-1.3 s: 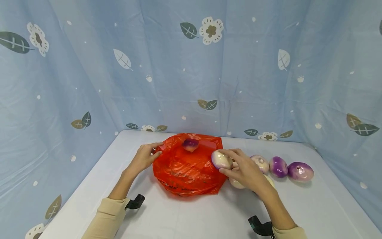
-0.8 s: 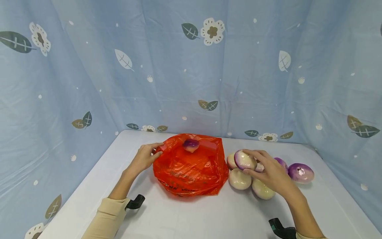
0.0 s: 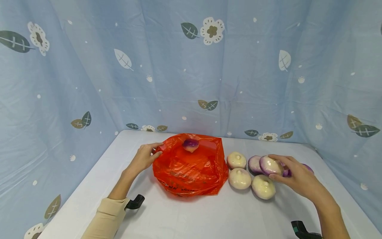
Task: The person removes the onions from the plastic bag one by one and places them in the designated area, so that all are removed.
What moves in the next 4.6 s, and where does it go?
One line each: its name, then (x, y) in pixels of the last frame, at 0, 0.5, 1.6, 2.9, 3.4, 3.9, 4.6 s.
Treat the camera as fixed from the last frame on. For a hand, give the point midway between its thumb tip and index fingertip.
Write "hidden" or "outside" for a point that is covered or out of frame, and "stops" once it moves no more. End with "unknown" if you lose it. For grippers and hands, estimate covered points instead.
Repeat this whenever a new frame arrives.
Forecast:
white and purple onion: (271, 167) (279, 175) (286, 187) stops
right hand: (270, 168) (278, 177) (285, 188) (288, 185) (280, 174) (260, 165) (236, 166)

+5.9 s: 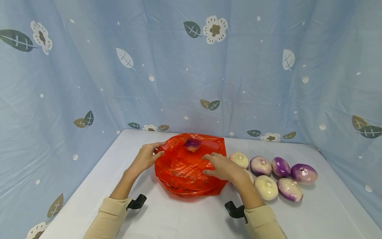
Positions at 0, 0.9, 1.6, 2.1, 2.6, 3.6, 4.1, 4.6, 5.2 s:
deep purple onion: (193, 145) (193, 145) (193, 145) (191, 145) (192, 147) (191, 152) (192, 156) (193, 160) (200, 158)
right hand: (201, 168) (193, 155) (191, 149) (192, 147) (190, 147) (188, 151) (189, 155) (191, 161) (197, 158)

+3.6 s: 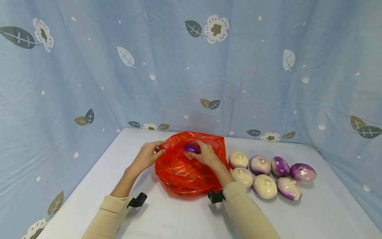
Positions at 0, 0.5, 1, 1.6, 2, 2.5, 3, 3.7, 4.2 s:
deep purple onion: (192, 151) (193, 155) (194, 159) (200, 157) (205, 158) (212, 157) (223, 156) (245, 158) (259, 157)
right hand: (189, 150) (190, 154) (191, 159) (197, 157) (202, 157) (211, 156) (223, 156) (246, 158) (261, 158)

